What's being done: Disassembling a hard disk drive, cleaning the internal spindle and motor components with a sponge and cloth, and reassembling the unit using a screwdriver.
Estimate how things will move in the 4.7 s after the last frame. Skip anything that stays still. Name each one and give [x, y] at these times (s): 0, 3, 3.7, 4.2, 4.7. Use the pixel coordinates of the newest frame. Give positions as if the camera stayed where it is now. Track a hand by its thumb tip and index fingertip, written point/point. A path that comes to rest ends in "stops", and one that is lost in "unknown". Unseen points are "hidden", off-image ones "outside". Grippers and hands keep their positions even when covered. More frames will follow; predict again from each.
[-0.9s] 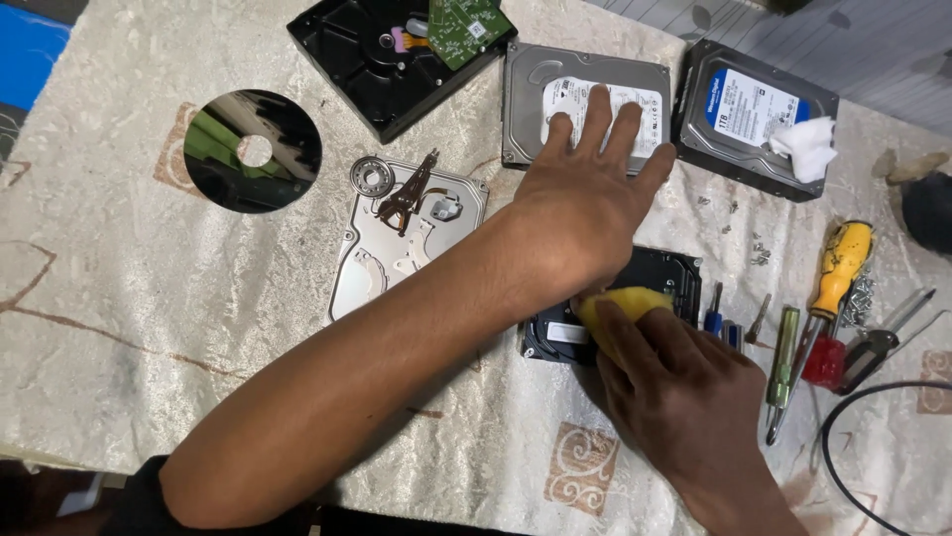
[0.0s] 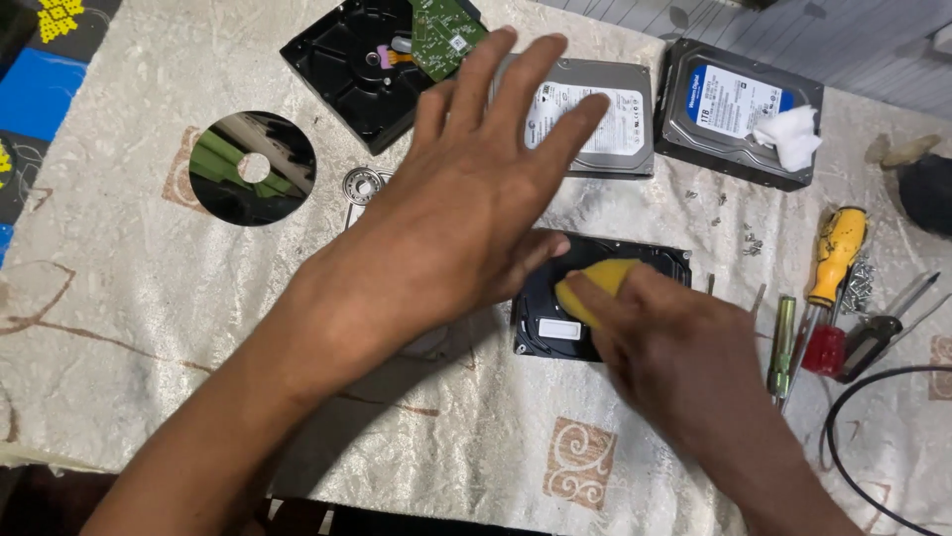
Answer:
left hand: [549, 244]/[596, 101] [584, 315]/[604, 280] [305, 200]/[343, 127] [373, 210]/[375, 164] [357, 208]/[368, 168]
right hand: [598, 317]/[575, 275] [822, 302]/[814, 269] [635, 273]/[649, 238] [663, 261]/[666, 237] [673, 260]/[671, 246]

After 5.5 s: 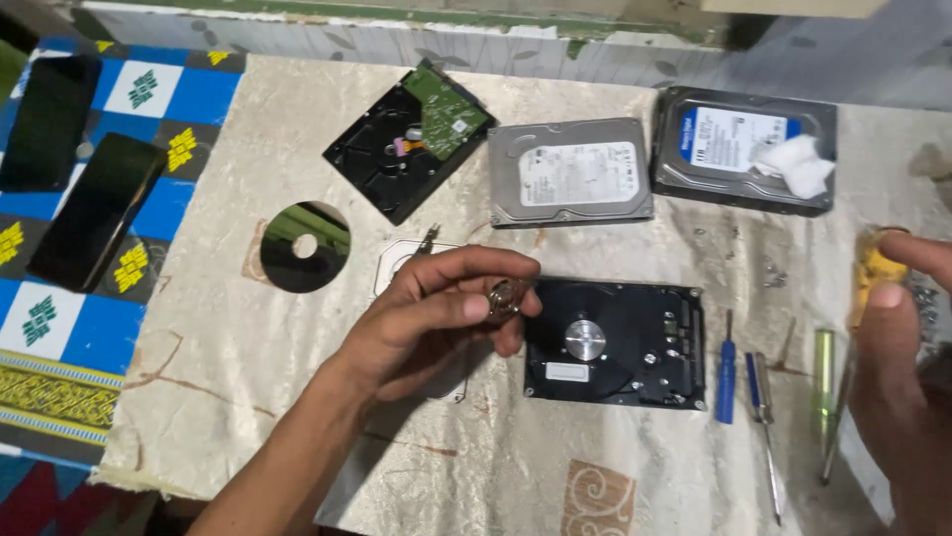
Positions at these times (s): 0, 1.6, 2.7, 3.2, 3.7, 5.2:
round metal spindle clamp ring: [504, 299] [636, 323] hidden [613, 324] [633, 329] [638, 321]
small white cloth: [796, 164] [796, 164] [624, 297] [627, 305] [657, 299] [687, 306]
left hand: [484, 308]/[527, 272] [632, 344]/[657, 296] [613, 310]/[644, 278] [616, 316]/[647, 285] [621, 331]/[646, 299] [624, 313]/[652, 302]

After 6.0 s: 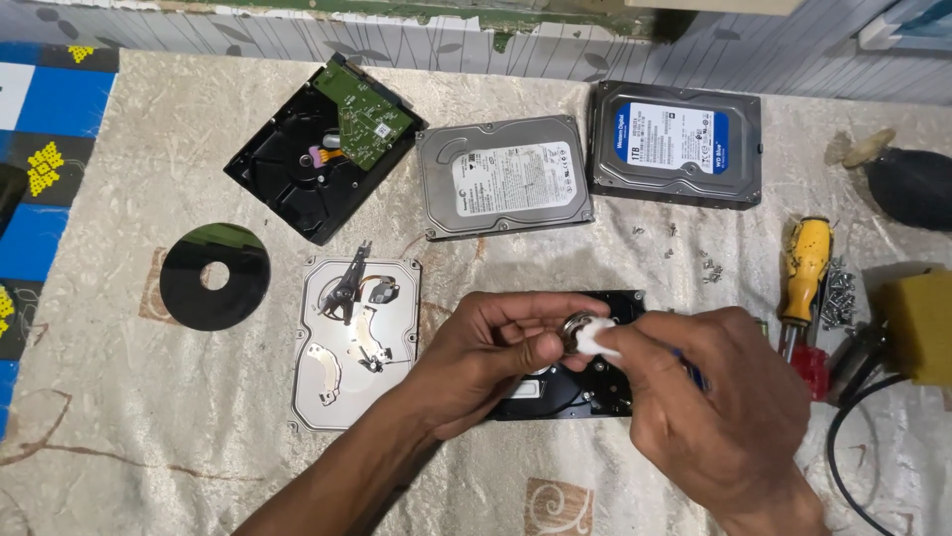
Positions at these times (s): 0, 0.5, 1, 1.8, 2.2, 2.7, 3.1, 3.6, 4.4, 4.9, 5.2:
round metal spindle clamp ring: [579, 332] [574, 324] [571, 320] [557, 321] [555, 323] [556, 322] [559, 327] [563, 335] [558, 313] [566, 330] [570, 331]
small white cloth: [595, 337] [577, 341] [581, 323] [586, 315] [594, 333] [629, 336] [611, 340] [615, 340] [665, 367] [678, 397] [668, 388]
left hand: [564, 351]/[597, 310] [556, 346]/[593, 303] [563, 347]/[580, 292] [568, 343]/[559, 276] [561, 337]/[565, 285] [564, 337]/[564, 286] [564, 339]/[570, 288] [564, 338]/[577, 291] [543, 338]/[580, 293] [541, 343]/[593, 308] [546, 343]/[594, 312]
right hand: [632, 326]/[604, 329] [608, 345]/[570, 338] [589, 330]/[571, 314] [608, 317]/[597, 303] [587, 327]/[596, 314] [631, 316]/[638, 334] [612, 323]/[607, 300] [591, 325]/[598, 309] [652, 322]/[651, 325] [698, 345]/[643, 323] [594, 362]/[639, 305]

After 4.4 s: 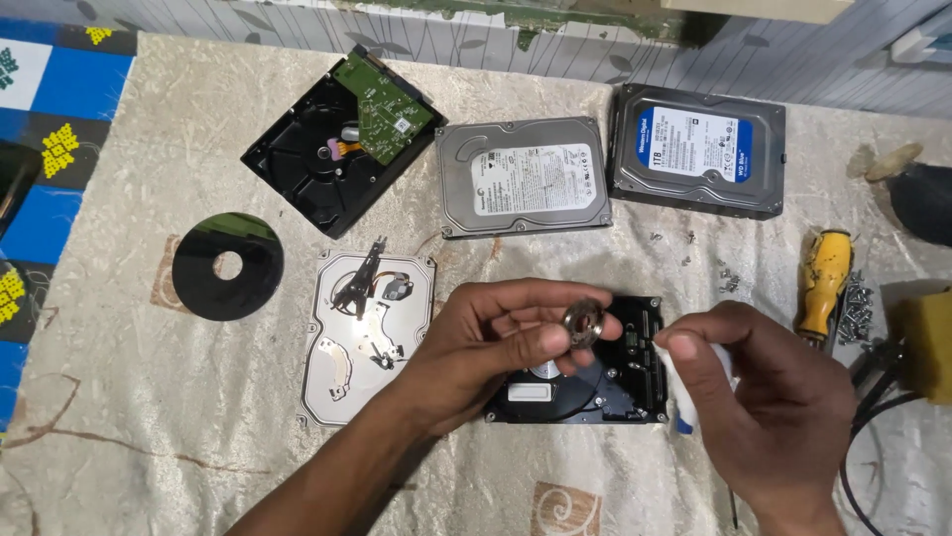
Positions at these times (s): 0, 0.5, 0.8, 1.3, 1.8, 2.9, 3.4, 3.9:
round metal spindle clamp ring: [583, 322] [591, 339] [596, 340] [597, 340] [555, 351] [555, 343] [555, 342] [556, 335]
small white cloth: [687, 380] [704, 412] [693, 401] [677, 385] hidden [648, 370] [634, 371] [631, 364]
left hand: [569, 346]/[606, 301] [568, 352]/[618, 317] [573, 352]/[618, 321] [573, 342]/[598, 311] [540, 308]/[553, 284] [543, 360]/[560, 322] [538, 361]/[562, 319] [539, 344]/[555, 317]
right hand: [676, 334]/[674, 336] [725, 360]/[669, 335] [614, 371]/[664, 316] [582, 365]/[613, 313] [555, 382]/[566, 328] [574, 376]/[570, 324] [562, 368]/[570, 324] [574, 355]/[568, 311]

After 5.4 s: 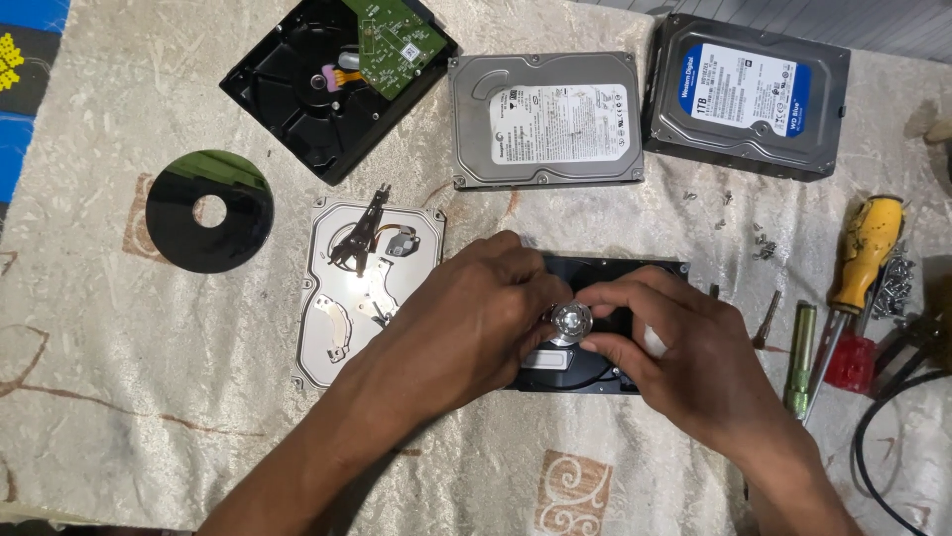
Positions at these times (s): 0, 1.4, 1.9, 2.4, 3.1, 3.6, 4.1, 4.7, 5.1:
left hand: [548, 325]/[556, 317] [526, 306]/[549, 286] [525, 301]/[557, 272] [526, 300]/[552, 273] [525, 309]/[547, 293] [530, 319]/[527, 324] [523, 322]/[530, 323] [521, 325]/[548, 297] [534, 330]/[556, 303]
right hand: [584, 341]/[583, 300] [568, 356]/[582, 305] [572, 369]/[600, 313] [579, 361]/[581, 291] [570, 354]/[588, 298] stops

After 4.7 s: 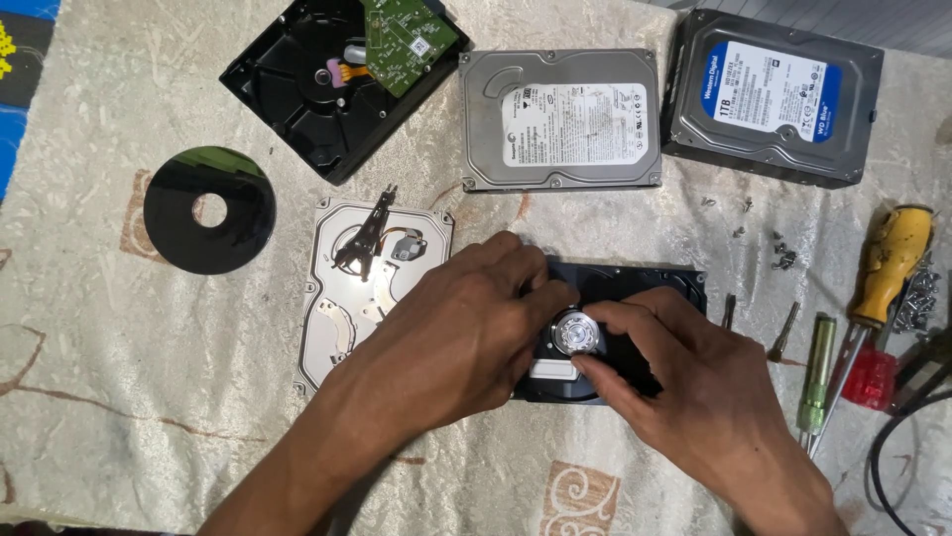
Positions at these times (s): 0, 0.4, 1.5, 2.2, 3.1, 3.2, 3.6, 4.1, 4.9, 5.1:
left hand: [531, 335]/[561, 306] [545, 340]/[568, 313] [544, 341]/[568, 310] [552, 356]/[579, 304] [558, 344]/[569, 324] [557, 345]/[569, 323] [557, 349]/[575, 314] [552, 353]/[581, 295] [542, 237]/[559, 180] [570, 248]/[585, 201]
right hand: [579, 359]/[598, 310] [578, 359]/[602, 312] [574, 358]/[603, 313] [577, 360]/[606, 314] [569, 356]/[611, 321] [569, 357]/[611, 321] [573, 358]/[610, 321] [581, 362]/[619, 316] outside outside

